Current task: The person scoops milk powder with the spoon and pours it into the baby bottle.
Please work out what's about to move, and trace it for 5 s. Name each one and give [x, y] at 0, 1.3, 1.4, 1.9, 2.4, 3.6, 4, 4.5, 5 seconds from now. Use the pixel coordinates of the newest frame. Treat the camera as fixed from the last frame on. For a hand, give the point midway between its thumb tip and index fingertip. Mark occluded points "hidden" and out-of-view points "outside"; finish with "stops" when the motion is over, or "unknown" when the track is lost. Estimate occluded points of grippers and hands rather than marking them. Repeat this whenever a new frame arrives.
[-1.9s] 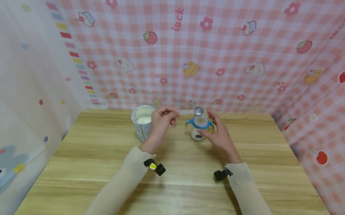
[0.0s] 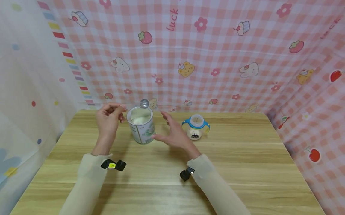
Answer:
small metal spoon: [136, 105] [136, 113] [137, 113] [140, 116] [141, 120] [138, 120] [137, 118] [135, 117] [133, 116]
left hand: [126, 105] [131, 111] [132, 111] [136, 114] [140, 118] [134, 117] [129, 115] [127, 114] [123, 114]
right hand: [157, 123] [145, 119] stops

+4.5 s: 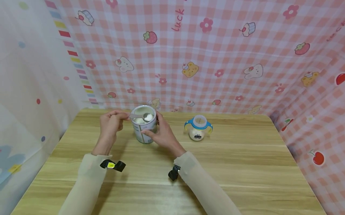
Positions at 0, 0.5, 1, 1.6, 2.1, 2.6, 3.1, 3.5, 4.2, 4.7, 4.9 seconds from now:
small metal spoon: [139, 116] [137, 116] [138, 114] [141, 113] [151, 112] [164, 111] [177, 112] [185, 115] [192, 117] [193, 120] [194, 120]
left hand: [130, 113] [127, 113] [128, 113] [130, 112] [140, 110] [152, 109] [164, 112] [174, 114] [182, 116] [184, 119] [184, 119]
right hand: [148, 119] [148, 119] [149, 119] [161, 118] [180, 114] [193, 116] [198, 120] [197, 124] stops

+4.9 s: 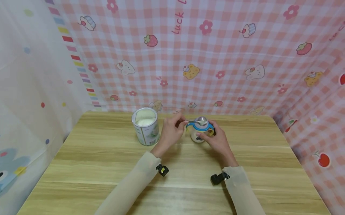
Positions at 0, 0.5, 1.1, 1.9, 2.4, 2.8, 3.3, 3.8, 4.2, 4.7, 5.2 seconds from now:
small metal spoon: [195, 122] [195, 122] [195, 122] [194, 122] [193, 120] [189, 116] [180, 110] [162, 105] [151, 106] [143, 108] [138, 110]
left hand: [185, 121] [185, 125] [185, 127] [185, 122] [182, 119] [178, 116] [167, 110] [151, 107] [140, 107] [133, 107] [131, 109]
right hand: [199, 126] [199, 126] [199, 126] [199, 126] [199, 126] [199, 125] [199, 120] [187, 118] [172, 121] [159, 124] [150, 122]

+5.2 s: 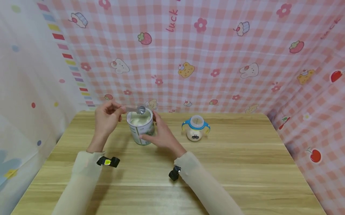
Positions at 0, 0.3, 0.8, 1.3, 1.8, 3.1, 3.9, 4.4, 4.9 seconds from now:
small metal spoon: [133, 109] [134, 112] [136, 116] [137, 118] [141, 122] [136, 120] [135, 114] [137, 112] [141, 110]
left hand: [125, 108] [127, 110] [132, 115] [135, 119] [137, 121] [129, 116] [125, 113] [126, 112] [130, 111]
right hand: [146, 121] [144, 121] [144, 121] [144, 121] [144, 121] [144, 121] [144, 121] [147, 121] [156, 120]

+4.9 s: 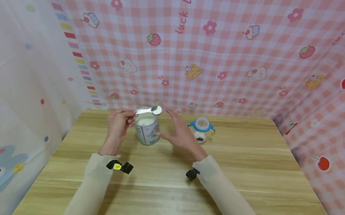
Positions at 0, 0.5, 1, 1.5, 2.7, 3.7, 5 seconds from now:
small metal spoon: [147, 110] [156, 110] [166, 111] [177, 112] [193, 117] [195, 122] [196, 122]
left hand: [136, 111] [144, 110] [153, 110] [165, 110] [183, 116] [189, 121] [188, 124]
right hand: [161, 120] [176, 116] [193, 115] [199, 119] [199, 126] stops

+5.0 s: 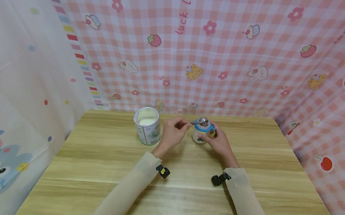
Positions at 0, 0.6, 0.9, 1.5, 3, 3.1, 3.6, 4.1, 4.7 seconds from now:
small metal spoon: [196, 122] [194, 123] [194, 120] [189, 116] [149, 107] [147, 107] [141, 109] [144, 112] [146, 116]
left hand: [189, 124] [184, 121] [183, 119] [177, 115] [139, 106] [137, 106] [133, 106] [140, 110] [145, 118]
right hand: [200, 126] [200, 127] [200, 127] [202, 123] [164, 122] [161, 121] [152, 122] stops

